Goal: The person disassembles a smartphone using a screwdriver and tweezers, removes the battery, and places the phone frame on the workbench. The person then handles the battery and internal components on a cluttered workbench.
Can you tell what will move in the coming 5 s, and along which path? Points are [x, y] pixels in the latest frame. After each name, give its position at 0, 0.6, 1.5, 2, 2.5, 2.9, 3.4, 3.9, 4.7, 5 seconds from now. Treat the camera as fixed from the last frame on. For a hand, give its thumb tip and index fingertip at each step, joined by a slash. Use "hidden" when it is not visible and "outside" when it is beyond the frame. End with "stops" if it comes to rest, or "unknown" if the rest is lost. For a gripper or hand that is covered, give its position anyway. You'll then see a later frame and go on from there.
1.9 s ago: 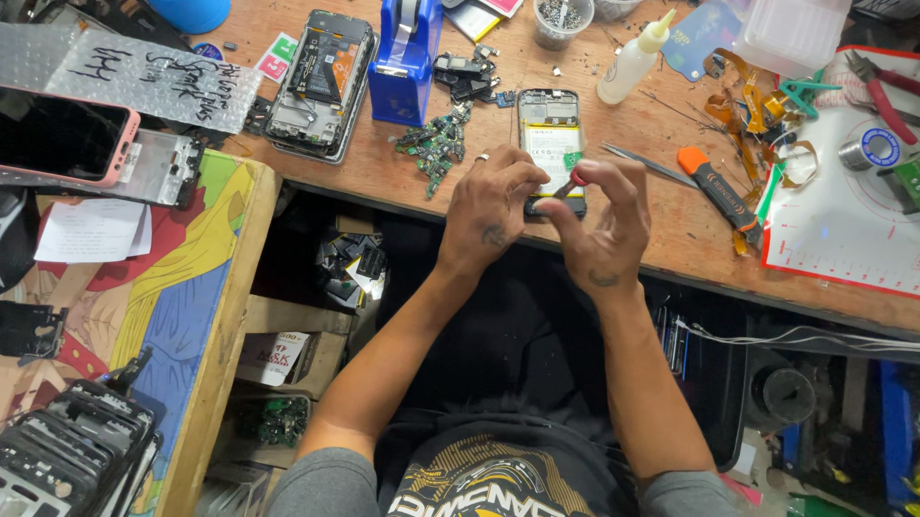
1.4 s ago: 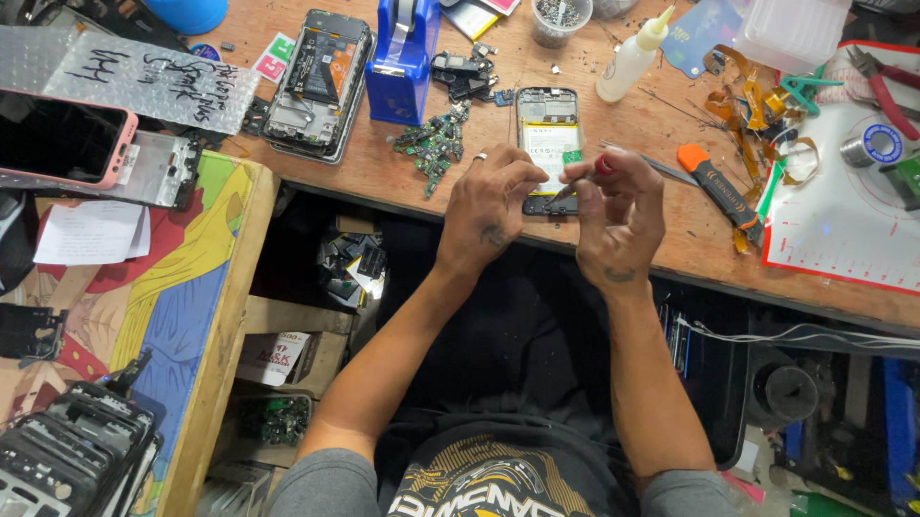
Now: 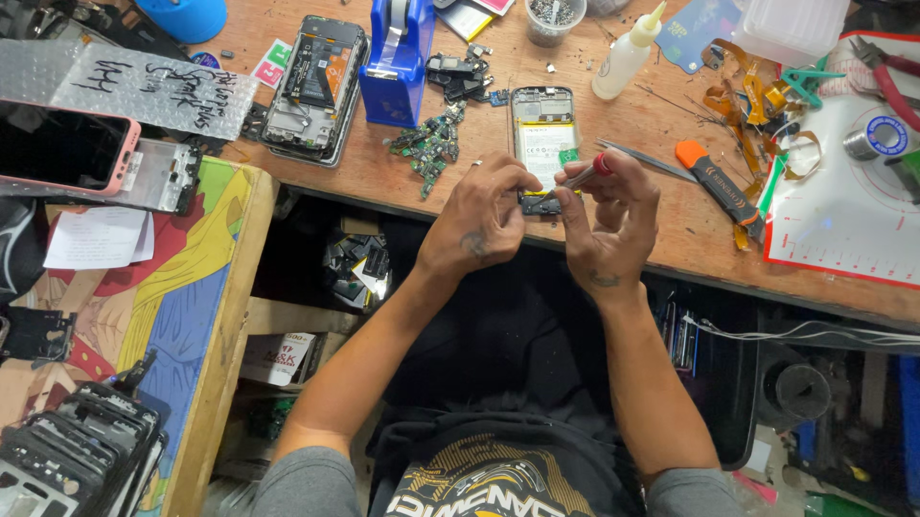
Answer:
red-capped precision screwdriver: [576, 178] [564, 175] [555, 174] [562, 181] [559, 177] [557, 181] [564, 173] [556, 170] [555, 168] [544, 171]
left hand: [516, 208]/[534, 188] [522, 219]/[536, 188] [534, 222]/[531, 191] [536, 220]/[532, 192] [529, 223]/[532, 185] [526, 224]/[534, 187] [528, 221]/[534, 186] [527, 219]/[538, 167] stops
right hand: [558, 193]/[608, 155] [537, 187]/[589, 148] [542, 197]/[569, 156] [536, 195]/[572, 159] [549, 195]/[579, 159] [550, 197]/[585, 158] [547, 185]/[593, 146] [544, 183]/[585, 143] [535, 178]/[583, 136] [523, 183]/[562, 145]

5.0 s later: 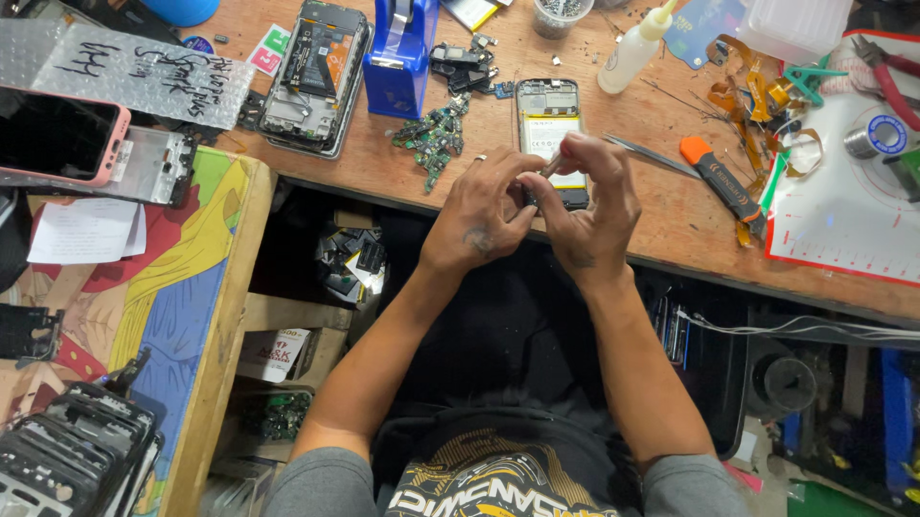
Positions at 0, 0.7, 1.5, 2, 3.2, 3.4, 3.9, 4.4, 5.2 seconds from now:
red-capped precision screwdriver: [553, 164] [565, 163] [552, 159] [555, 166] [555, 171] [559, 169] [583, 160] [675, 167] [690, 173]
left hand: [534, 211]/[541, 164] [543, 209]/[552, 160] [539, 211]/[541, 164] [536, 209]/[542, 169] [535, 211]/[541, 169] [533, 211]/[541, 170] [533, 212]/[541, 166] [525, 193]/[534, 188] [548, 193]/[543, 187]
right hand: [531, 175]/[574, 137] [546, 178]/[579, 138] [539, 179]/[563, 141] [545, 180]/[576, 139] [548, 181]/[583, 142] [540, 179]/[583, 140] [578, 169]/[627, 133] [663, 171]/[734, 148] [678, 178]/[744, 152]

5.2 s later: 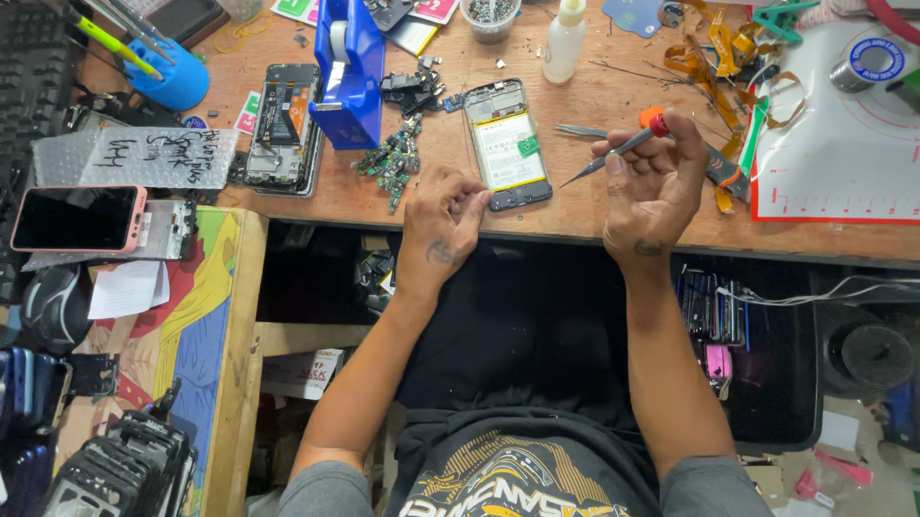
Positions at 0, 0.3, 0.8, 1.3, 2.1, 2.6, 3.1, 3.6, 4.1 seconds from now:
red-capped precision screwdriver: [618, 152] [607, 153] [576, 144] [548, 167] [548, 167] [548, 167] [538, 160] [510, 176] [492, 183]
left hand: [486, 197]/[482, 193] [496, 193]/[493, 184] [496, 160]/[482, 163] [463, 23]/[454, 11] [458, 192]/[459, 181] [469, 222]/[469, 206] [476, 219]/[470, 202] [482, 222]/[473, 201] [483, 222]/[474, 202]
right hand: [613, 158]/[667, 120] [603, 157]/[657, 119] [576, 155]/[581, 95] [583, 224]/[603, 185] [593, 310]/[604, 281] [589, 288]/[601, 263] [549, 172]/[555, 141] [517, 176]/[530, 164] [514, 182]/[526, 168]

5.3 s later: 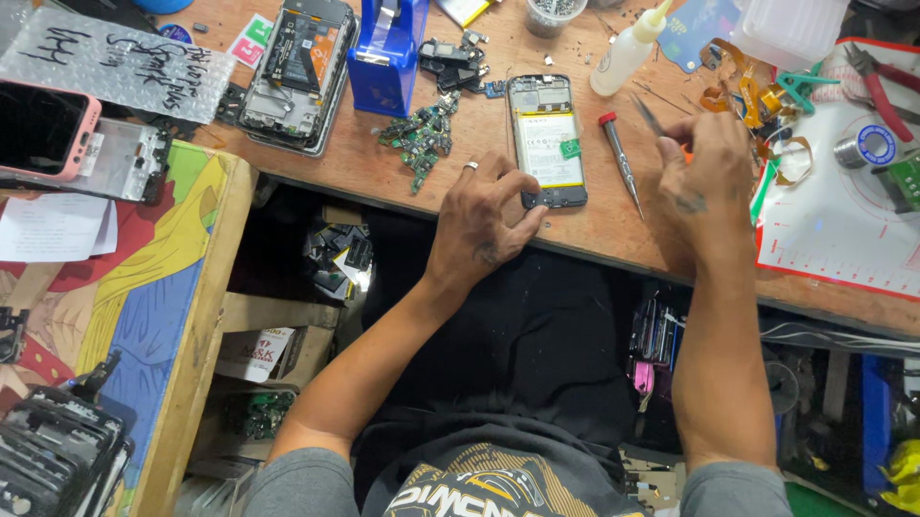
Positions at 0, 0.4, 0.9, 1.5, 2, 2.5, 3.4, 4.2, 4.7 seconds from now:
metal tweezers: [653, 124] [574, 204] [562, 207] [552, 224] [594, 219] [626, 207] [633, 231] [591, 218] [583, 212]
left hand: [542, 212]/[533, 192] [536, 210]/[533, 187] [533, 210]/[534, 189] [534, 208]/[535, 190] [534, 198]/[532, 190] [570, 56]/[547, 60] [616, 208]/[603, 203] [550, 214]/[551, 175] [542, 205]/[538, 179]
right hand: [660, 142]/[675, 138] [609, 216]/[588, 196] [599, 224]/[576, 206] [557, 246]/[557, 229] [601, 238]/[603, 215] [626, 222]/[635, 199] [647, 248]/[646, 229] [604, 232]/[606, 214] [594, 222]/[590, 207]

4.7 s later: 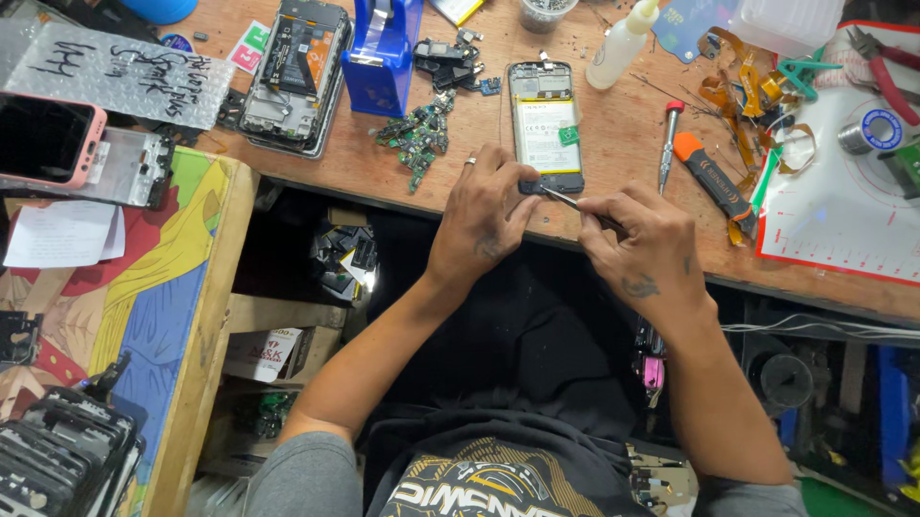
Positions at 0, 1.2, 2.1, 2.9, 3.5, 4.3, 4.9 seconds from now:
metal tweezers: [578, 207] [561, 219] [623, 188] [643, 153] [632, 142] [621, 157] [607, 176]
left hand: [538, 202]/[533, 176] [535, 196]/[535, 175] [524, 186]/[518, 180] outside [540, 153]/[564, 138] [563, 198]/[549, 163] [560, 194]/[549, 164]
right hand: [589, 217]/[585, 201] [564, 237]/[572, 231] [625, 204]/[634, 193] [644, 168]/[652, 153] [629, 173]/[638, 156] [642, 174]/[633, 163] [647, 178]/[618, 171]

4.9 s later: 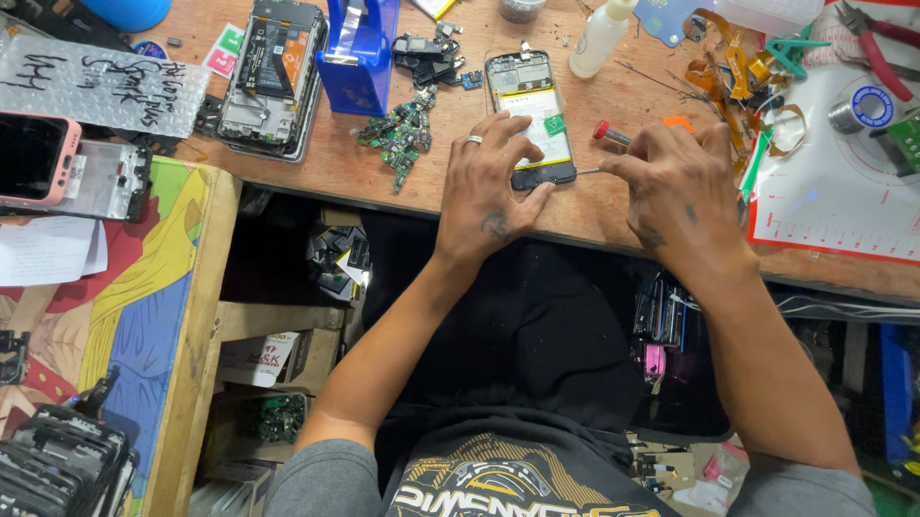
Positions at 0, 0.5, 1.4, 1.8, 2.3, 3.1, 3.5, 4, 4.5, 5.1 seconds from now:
metal tweezers: [592, 171] [591, 176] [591, 168] [590, 167] [590, 167] [592, 179] [587, 187] [581, 182] [574, 194] [629, 165]
right hand: [632, 171]/[603, 166] [620, 182]/[604, 168] [628, 168]/[604, 165] [626, 168]/[601, 164] [624, 169]/[602, 161] [618, 189]/[606, 178] [616, 197]/[601, 188] [607, 183]/[592, 184] [582, 221]/[580, 208] [633, 176]/[632, 157]

